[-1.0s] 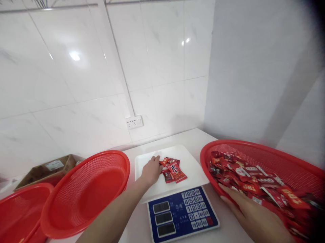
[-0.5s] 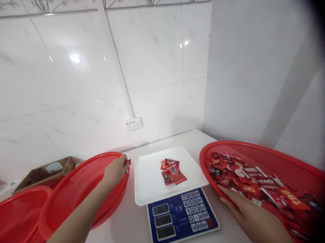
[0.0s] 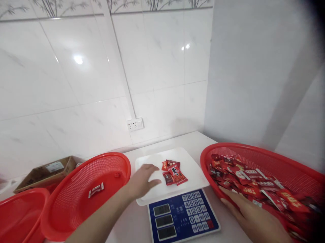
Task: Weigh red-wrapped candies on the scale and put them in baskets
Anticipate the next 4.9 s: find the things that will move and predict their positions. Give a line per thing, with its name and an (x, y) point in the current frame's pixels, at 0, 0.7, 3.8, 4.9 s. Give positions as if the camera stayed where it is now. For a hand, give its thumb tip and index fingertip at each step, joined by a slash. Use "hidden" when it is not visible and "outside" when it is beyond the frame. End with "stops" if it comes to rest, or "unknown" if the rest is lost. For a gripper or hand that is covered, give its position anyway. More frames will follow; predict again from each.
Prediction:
small orange-red candy: (165, 165) (164, 164) (112, 173) (112, 173)
dark red picture-printed candy: (168, 178) (161, 172) hidden hidden
left hand: (159, 180)/(159, 169) (164, 166)/(162, 163) unknown
right hand: (225, 198)/(218, 189) (225, 198)/(219, 191) (249, 186)/(237, 166) (240, 164)/(246, 169)

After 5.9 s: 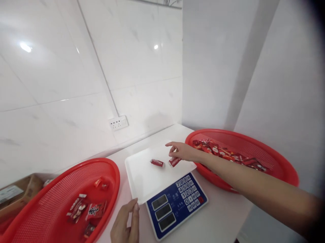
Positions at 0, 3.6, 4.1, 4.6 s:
red candy with white lettering: (175, 161) (159, 181) stops
small orange-red candy: hidden (226, 140) (219, 143) (190, 148)
right hand: (170, 155)/(165, 147) (225, 147)/(219, 138) (219, 140)/(221, 144) (184, 152)/(179, 148)

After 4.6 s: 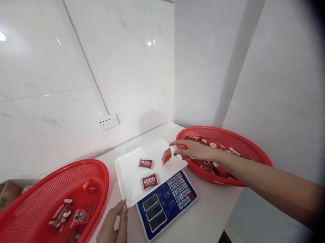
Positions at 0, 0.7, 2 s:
large red packet with black character: (167, 156) (158, 170) (158, 170)
red candy with round emblem: hidden (158, 155) (149, 155)
small orange-red candy: (181, 146) (156, 143) hidden
right hand: (175, 151)/(171, 146) (151, 145)/(149, 143) (148, 157)/(145, 157)

